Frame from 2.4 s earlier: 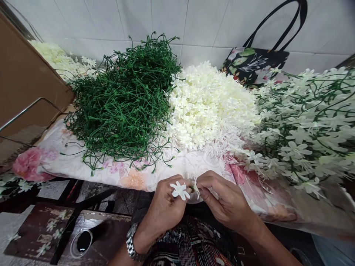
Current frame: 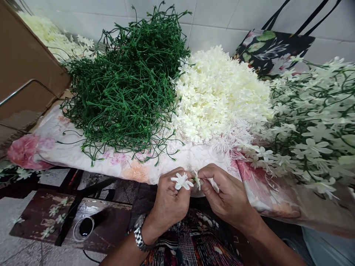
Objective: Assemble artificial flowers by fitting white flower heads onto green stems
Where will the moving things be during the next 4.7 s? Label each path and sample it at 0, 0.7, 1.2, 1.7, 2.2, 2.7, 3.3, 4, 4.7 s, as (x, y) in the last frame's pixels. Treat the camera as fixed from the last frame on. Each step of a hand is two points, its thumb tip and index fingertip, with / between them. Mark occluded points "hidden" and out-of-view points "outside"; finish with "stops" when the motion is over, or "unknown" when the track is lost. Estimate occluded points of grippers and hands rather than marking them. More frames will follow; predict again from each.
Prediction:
green stem with white flower: (182, 182) (182, 181) (179, 181) (174, 182) (177, 179) (176, 174) (179, 175) (181, 175) (179, 194)
white flower head: (197, 180) (194, 177) (193, 176) (197, 181) (194, 177) (195, 177) (199, 185) (198, 179) (207, 189)
left hand: (188, 180)/(195, 186) (184, 178)/(190, 189) (185, 177)/(191, 188) (188, 179)/(194, 188) (186, 175)/(193, 182) (189, 176)/(190, 179) (199, 184)/(193, 193) (194, 177)/(194, 184) (194, 185)/(202, 194)
right hand: (203, 178)/(200, 183) (200, 174)/(197, 179) (199, 175)/(195, 179) (203, 181)/(198, 186) (201, 177)/(195, 184) (203, 177)/(199, 185) (208, 185)/(203, 191) (203, 179)/(200, 184) (220, 192)/(217, 192)

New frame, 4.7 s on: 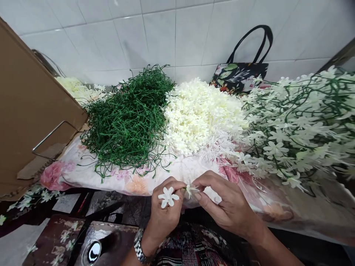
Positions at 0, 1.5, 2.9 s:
green stem with white flower: (169, 197) (178, 187) (172, 182)
white flower head: (189, 190) (195, 182) (190, 181)
left hand: (181, 189)/(187, 195) (189, 181)/(195, 187) (186, 180)/(188, 186)
right hand: (197, 191)/(194, 190) (202, 181)/(198, 187) (196, 180)/(192, 185)

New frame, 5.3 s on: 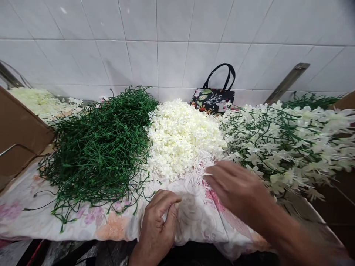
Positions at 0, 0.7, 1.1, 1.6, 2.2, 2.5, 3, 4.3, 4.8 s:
white flower head: hidden hidden (175, 192) (172, 205) (168, 202) (166, 203) (174, 209) (175, 214) (176, 223)
left hand: (176, 203)/(185, 206) (168, 205)/(178, 205) (178, 193)/(178, 186) (170, 202)/(172, 202) (163, 202)/(163, 201) (161, 203)/(160, 204) (172, 209)/(169, 214) (176, 212)/(174, 214) (174, 219)/(175, 228)
right hand: (216, 177)/(215, 181) (186, 173)/(187, 182) (189, 195)/(184, 200) (189, 184)/(185, 187) (182, 181)/(183, 189) (187, 187)/(186, 193) (185, 210)/(185, 212) (184, 214)/(179, 218) (183, 221)/(177, 222)

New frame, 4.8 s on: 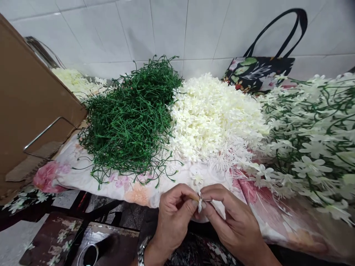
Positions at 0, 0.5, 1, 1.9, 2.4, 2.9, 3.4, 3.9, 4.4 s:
white flower head: (200, 201) (213, 195) (216, 193) (218, 196) (220, 198) (200, 209) (211, 208) (207, 205) (202, 204)
green forked stem: (168, 176) (168, 176) (169, 169) (165, 173) (204, 198) (196, 199) (200, 203) (200, 202) (197, 203)
left hand: (199, 197)/(198, 205) (172, 193)/(179, 188) (164, 170)/(165, 178) (158, 161)/(159, 171) (201, 193)/(194, 202) (189, 197)/(201, 193) (196, 200)/(205, 204) (197, 202)/(206, 208) (194, 201)/(203, 214)
right hand: (208, 201)/(202, 201) (217, 194)/(212, 196) (223, 192)/(218, 193) unknown

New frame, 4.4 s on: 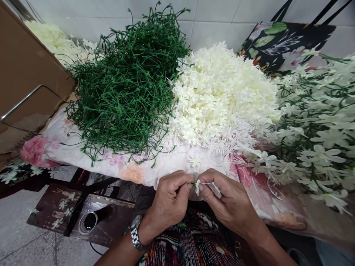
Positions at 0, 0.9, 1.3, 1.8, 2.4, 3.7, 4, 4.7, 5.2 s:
white flower head: (197, 186) (195, 183) (195, 182) (192, 180) (175, 168) (167, 179) (167, 189) (162, 184) (161, 182)
green forked stem: (192, 185) (189, 182) (189, 181) (187, 180) (177, 193) (185, 179) (187, 187) (180, 179) (178, 177)
left hand: (189, 183)/(196, 195) (188, 181)/(192, 191) (188, 181)/(191, 191) (186, 179)/(191, 192) (170, 165)/(174, 169) (191, 180)/(190, 188) (193, 188)/(195, 191) (181, 180)/(186, 185) (179, 178)/(183, 183)
right hand: (202, 184)/(200, 189) (204, 187)/(199, 183) (203, 186)/(198, 187) (198, 182)/(193, 185) (190, 206)/(181, 209) (236, 178)/(230, 181) (229, 185)/(226, 187) (202, 159)/(198, 161) (201, 158)/(199, 163)

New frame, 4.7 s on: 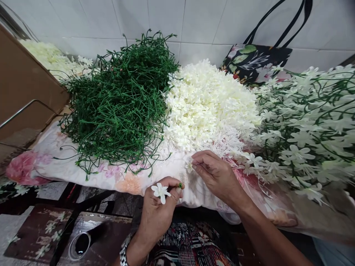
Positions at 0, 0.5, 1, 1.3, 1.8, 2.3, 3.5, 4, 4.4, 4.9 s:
white flower head: (161, 192) (159, 190) (162, 187) (163, 188) (164, 187) (162, 188) (172, 199) (177, 204) (180, 199) (182, 196)
green forked stem: (178, 186) (176, 184) (174, 183) (175, 185) (176, 186) (176, 187) (183, 191) (188, 196) (187, 194) (186, 191)
white flower head: (190, 166) (190, 167) (192, 185) (193, 187) (191, 193) (190, 194) (199, 191) (194, 194) (190, 190) (188, 187)
left hand: (179, 187)/(184, 192) (177, 185)/(181, 190) (191, 186)/(190, 193) (194, 190)/(190, 198) (192, 189)/(190, 193) (194, 192)/(188, 195) (184, 189)/(196, 194) (188, 195)/(194, 207) (185, 195)/(187, 208) (184, 196)/(186, 206)
right hand: (197, 164)/(194, 167) (196, 164)/(194, 168) (198, 182)/(197, 187) (198, 188)/(195, 192) (199, 190)/(198, 195) (197, 191)/(194, 196) (201, 189)/(202, 195) (202, 194)/(198, 199) (199, 189)/(194, 194) (196, 189)/(193, 195)

